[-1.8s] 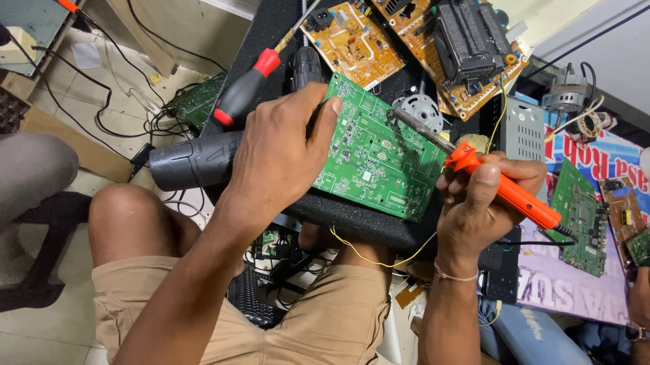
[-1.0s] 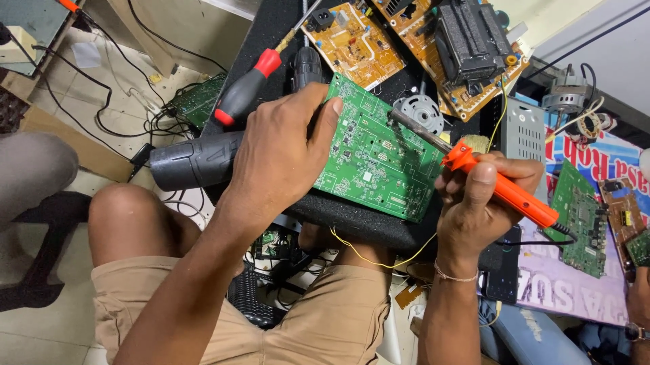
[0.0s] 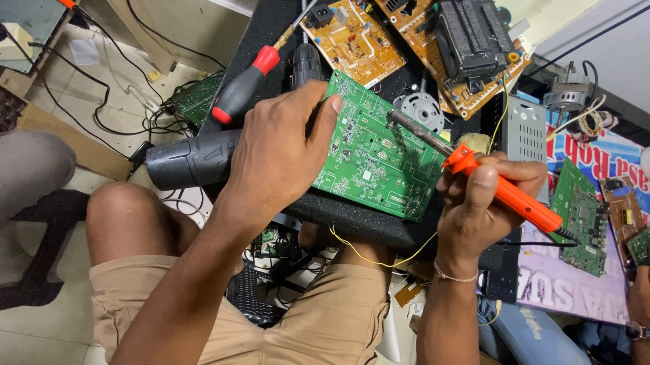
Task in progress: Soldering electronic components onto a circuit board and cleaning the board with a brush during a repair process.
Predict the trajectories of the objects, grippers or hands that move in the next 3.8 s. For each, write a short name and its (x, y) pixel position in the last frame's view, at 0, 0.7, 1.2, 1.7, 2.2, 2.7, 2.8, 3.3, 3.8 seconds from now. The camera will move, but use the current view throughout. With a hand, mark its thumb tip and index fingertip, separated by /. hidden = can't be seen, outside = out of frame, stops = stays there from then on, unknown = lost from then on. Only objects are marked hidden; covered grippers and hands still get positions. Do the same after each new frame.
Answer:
right hand: (489, 170)/(498, 173) (497, 168)/(502, 175) (487, 168)/(496, 173) (482, 166)/(498, 168) (497, 163)/(503, 169) (504, 167)/(510, 173) (503, 165)/(508, 172) (500, 165)/(506, 174) (494, 161)/(502, 170)

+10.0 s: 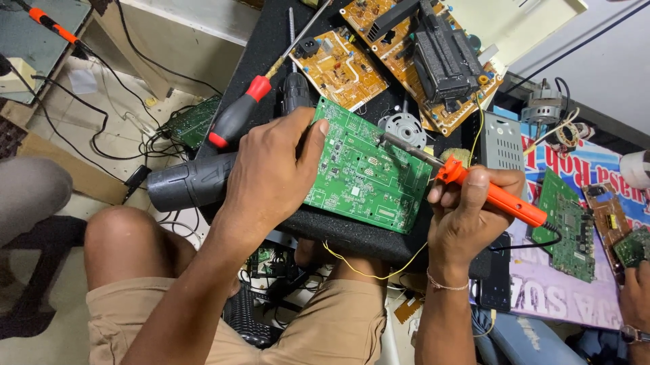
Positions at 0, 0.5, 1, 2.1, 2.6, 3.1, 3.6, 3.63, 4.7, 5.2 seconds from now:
orange soldering iron: (463, 176) (459, 176) (458, 179) (510, 182) (504, 189) (505, 191) (503, 191) (503, 191) (497, 187) (493, 186)
green circuit board: (362, 166) (361, 166) (361, 166) (375, 173) (379, 181) (377, 184) (380, 184) stops
left hand: (323, 126)/(305, 144) (322, 125)/(304, 144) (322, 125)/(304, 144) (335, 126)/(324, 112) (379, 141)/(379, 130) (377, 142)/(371, 142) (380, 142)/(374, 143) (379, 141)/(372, 143) (377, 136)/(376, 139) (386, 128)/(389, 126)
right hand: (482, 172)/(481, 183) (477, 171)/(479, 184) (472, 175)/(480, 186) (528, 184)/(519, 181) (515, 191)/(512, 186) (511, 193)/(510, 190) (509, 193)/(510, 191) (508, 192)/(509, 191) (507, 187)/(505, 184) (502, 187)/(501, 184)

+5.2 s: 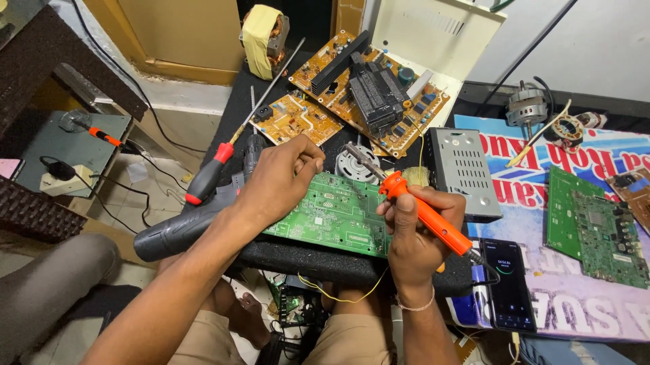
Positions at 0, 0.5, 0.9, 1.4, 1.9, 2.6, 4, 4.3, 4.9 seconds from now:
orange soldering iron: (403, 195) (401, 194) (407, 192) (406, 193) (411, 193) (495, 243) (465, 240) (456, 240) (459, 238)
left hand: (316, 163)/(321, 160) (320, 155)/(322, 151) (305, 176)/(312, 155) (320, 180)/(314, 168) (294, 171)/(285, 145) (297, 211)/(285, 171) (180, 239)/(177, 234) (219, 189)/(218, 170) (382, 136)/(383, 66)
right hand: (407, 194)/(413, 192) (405, 193)/(411, 190) (409, 192)/(418, 191) (406, 192)/(415, 190) (413, 191)/(422, 189) (512, 252)/(510, 250) (478, 248)/(484, 243) (470, 250)/(473, 240) (473, 252)/(474, 240)

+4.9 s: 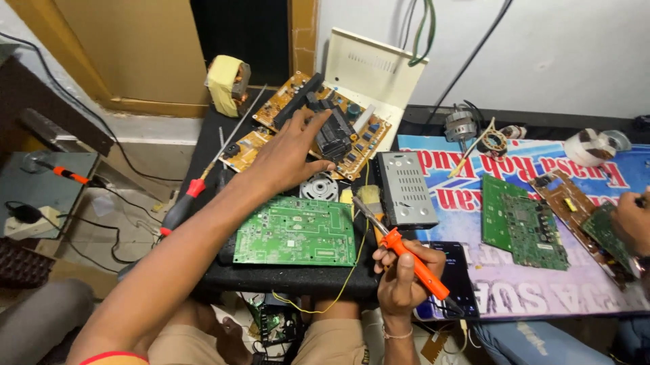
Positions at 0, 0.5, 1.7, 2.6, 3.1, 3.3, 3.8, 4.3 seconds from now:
orange soldering iron: (398, 246) (404, 248) (414, 242) (412, 241) (410, 240) (408, 239) (402, 237) (398, 234)
black plastic stand part: (331, 130) (329, 133) (315, 126) (278, 159) (268, 175) (263, 184) (262, 197) (265, 195)
left hand: (334, 167)/(330, 111) (316, 163)/(336, 122) (327, 140)/(317, 130) (273, 157)/(295, 167) (261, 169)/(278, 178) (254, 175)/(276, 182) (254, 186)/(268, 202) (262, 206)/(272, 190)
right hand: (408, 256)/(411, 247) (413, 259)/(413, 248) (418, 256)/(422, 243) (416, 253)/(421, 241) (419, 252)/(419, 241) (419, 252)/(419, 240) (413, 246)/(414, 238) (409, 240)/(410, 234)

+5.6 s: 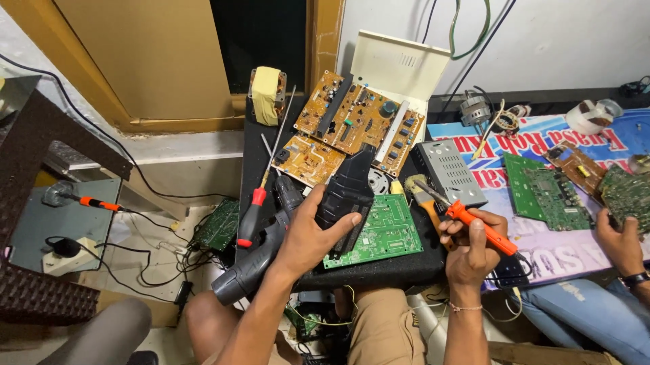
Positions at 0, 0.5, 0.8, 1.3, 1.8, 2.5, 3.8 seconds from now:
black plastic stand part: (346, 199) (364, 206) (388, 224) (369, 242) (358, 248) (349, 252) (346, 250)
left hand: (363, 214)/(347, 196) (377, 226)/(363, 200) (393, 254)/(382, 213) (336, 268)/(360, 232) (314, 268)/(348, 238) (332, 260)/(336, 258) (333, 257)/(345, 250)

